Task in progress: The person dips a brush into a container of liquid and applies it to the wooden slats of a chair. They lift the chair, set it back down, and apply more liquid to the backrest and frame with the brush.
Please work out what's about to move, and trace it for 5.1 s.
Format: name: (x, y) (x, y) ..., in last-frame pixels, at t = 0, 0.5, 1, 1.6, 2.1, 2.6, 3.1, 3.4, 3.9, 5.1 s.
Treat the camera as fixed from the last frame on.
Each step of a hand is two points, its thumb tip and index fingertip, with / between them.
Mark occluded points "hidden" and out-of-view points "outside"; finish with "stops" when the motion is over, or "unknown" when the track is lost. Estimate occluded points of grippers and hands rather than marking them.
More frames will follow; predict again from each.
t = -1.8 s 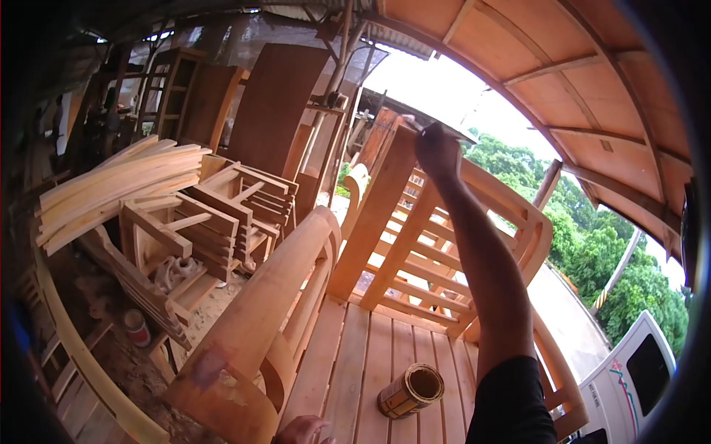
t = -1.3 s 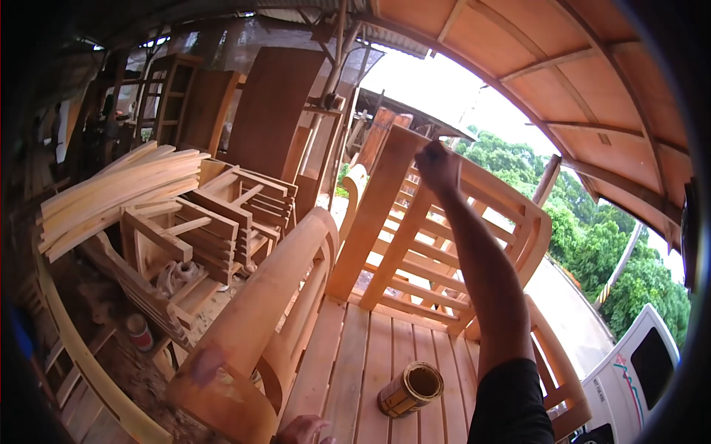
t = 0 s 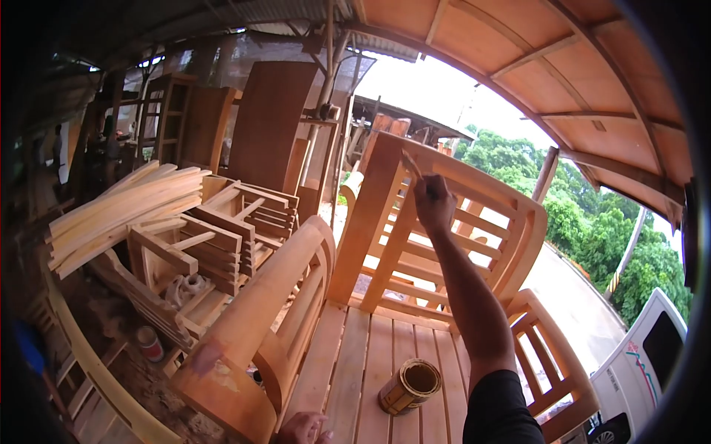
wooden-handled paintbrush: (417, 172) (385, 230) (367, 253) (350, 252) (368, 228) (439, 283) (420, 373) (444, 363) (472, 368) (441, 254)
right hand: (419, 180)/(424, 182) (377, 227)/(383, 227) (366, 258)/(370, 255) (350, 256)/(348, 243) (362, 233)/(368, 223) (460, 270)/(457, 273) (422, 369)/(425, 364) (456, 356)/(456, 353) (495, 362)/(488, 357) (460, 258)/(458, 253)

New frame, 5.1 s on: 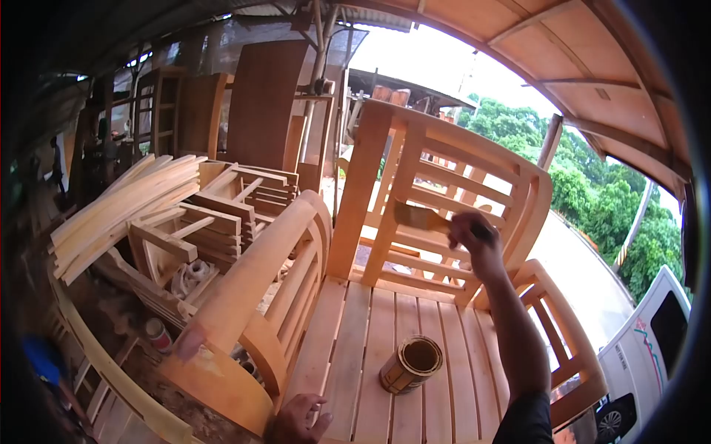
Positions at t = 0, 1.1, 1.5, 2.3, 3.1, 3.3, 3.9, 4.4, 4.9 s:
wooden-handled paintbrush: (435, 222) (358, 213) (364, 154) (346, 209) (343, 247) (348, 229) (363, 140) (370, 112) (381, 177)
right hand: (456, 226)/(455, 220) (355, 218)/(357, 218) (363, 164)/(367, 160) (345, 226)/(345, 221) (341, 257)/(343, 253) (346, 231)/(347, 231) (359, 137)/(363, 137) (369, 109)/(375, 113) (378, 190)/(378, 184)

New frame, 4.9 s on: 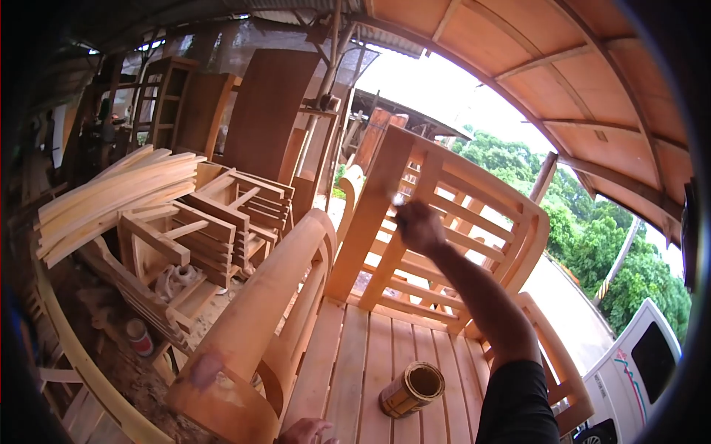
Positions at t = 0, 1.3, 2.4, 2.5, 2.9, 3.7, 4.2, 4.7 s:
wooden-handled paintbrush: (400, 205) (394, 213) (351, 295) (360, 281) (359, 278) (353, 290) (339, 292) (350, 295)
right hand: (396, 218)/(397, 212) (392, 229)/(395, 228) (354, 297)/(354, 295) (361, 285)/(360, 281) (362, 299)/(358, 295) (354, 295)/(349, 291) (347, 292)/(341, 293) (355, 295)/(352, 296)

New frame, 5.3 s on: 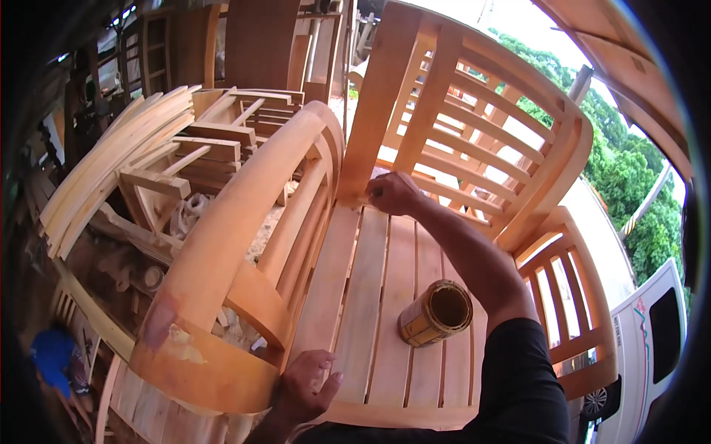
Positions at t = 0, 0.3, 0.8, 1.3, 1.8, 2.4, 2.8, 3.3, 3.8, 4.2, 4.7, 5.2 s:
wooden-handled paintbrush: (367, 198) (387, 155) (403, 155) (520, 269) (453, 300) (501, 295) (507, 295) (504, 305) (526, 295) (544, 215) (562, 75) outside
left hand: (337, 376)/(331, 358) (338, 376)/(331, 359) (338, 375)/(334, 359) (343, 376)/(339, 361) (343, 376)/(337, 362) (341, 377)/(337, 363) (342, 377)/(337, 363) (344, 378)/(339, 365) (343, 379)/(338, 365) (369, 358)/(361, 343) (393, 328)/(389, 319) (409, 348)/(411, 341)
right hand: (374, 196)/(369, 197) (390, 152)/(387, 151) (410, 161)/(409, 156) (535, 253)/(530, 251) (450, 308)/(460, 300) (519, 279)/(515, 284) (526, 277)/(523, 283) (521, 304)/(519, 295) (549, 292)/(549, 281) (569, 229)/(565, 213) (584, 82)/(577, 81) outside

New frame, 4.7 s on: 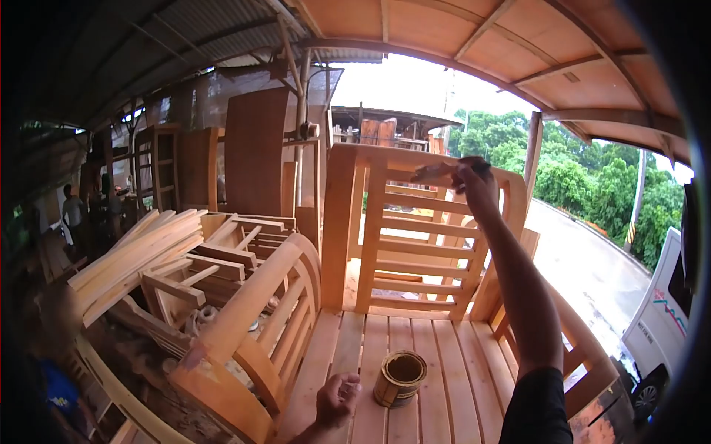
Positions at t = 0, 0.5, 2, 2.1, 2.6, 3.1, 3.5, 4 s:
wooden-handled paintbrush: (442, 170) (380, 131) (364, 166) (367, 166) (361, 172) (356, 171) (359, 160) (356, 185)
left hand: (358, 387)/(356, 381) (368, 396)/(367, 390) (370, 396)/(369, 391) (370, 395)/(369, 390) (370, 397)/(369, 391) (336, 423)/(333, 416) (328, 430)/(327, 422) (330, 433)/(325, 421)
right hand: (460, 165)/(457, 166) (381, 130)/(385, 129) (367, 171)/(367, 167) (369, 170)/(369, 165) (360, 182)/(361, 174) (350, 180)/(351, 171) (356, 174)/(358, 170) (353, 205)/(350, 198)

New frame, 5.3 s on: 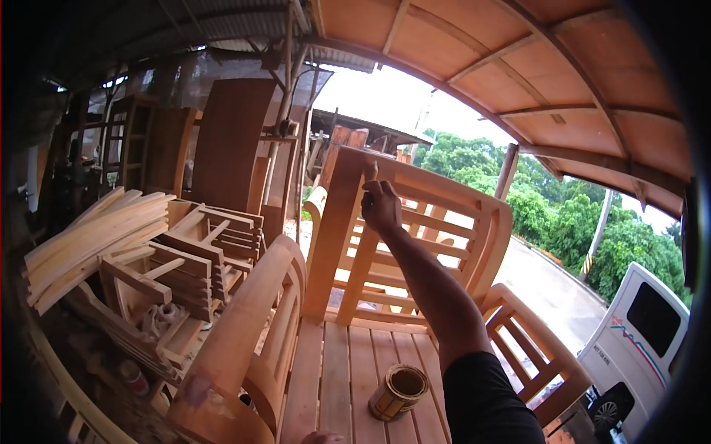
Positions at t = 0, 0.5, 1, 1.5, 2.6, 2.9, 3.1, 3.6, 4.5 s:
wooden-handled paintbrush: (370, 180) (371, 201) (364, 190) (372, 191) (399, 182) (388, 195) (379, 187) (383, 187) (383, 198)
left hand: outside/(336, 441) outside/(335, 440) outside/(334, 439) outside/(338, 439) outside/(343, 436) outside/(341, 437) outside/(342, 437) outside/(341, 437) outside/(350, 436)
right hand: (368, 197)/(366, 190) (369, 217)/(365, 211) (367, 209)/(360, 200) (377, 204)/(373, 197) (401, 192)/(404, 187) (387, 200)/(391, 195) (378, 195)/(383, 188) (383, 195)/(386, 189) (386, 202)/(386, 199)

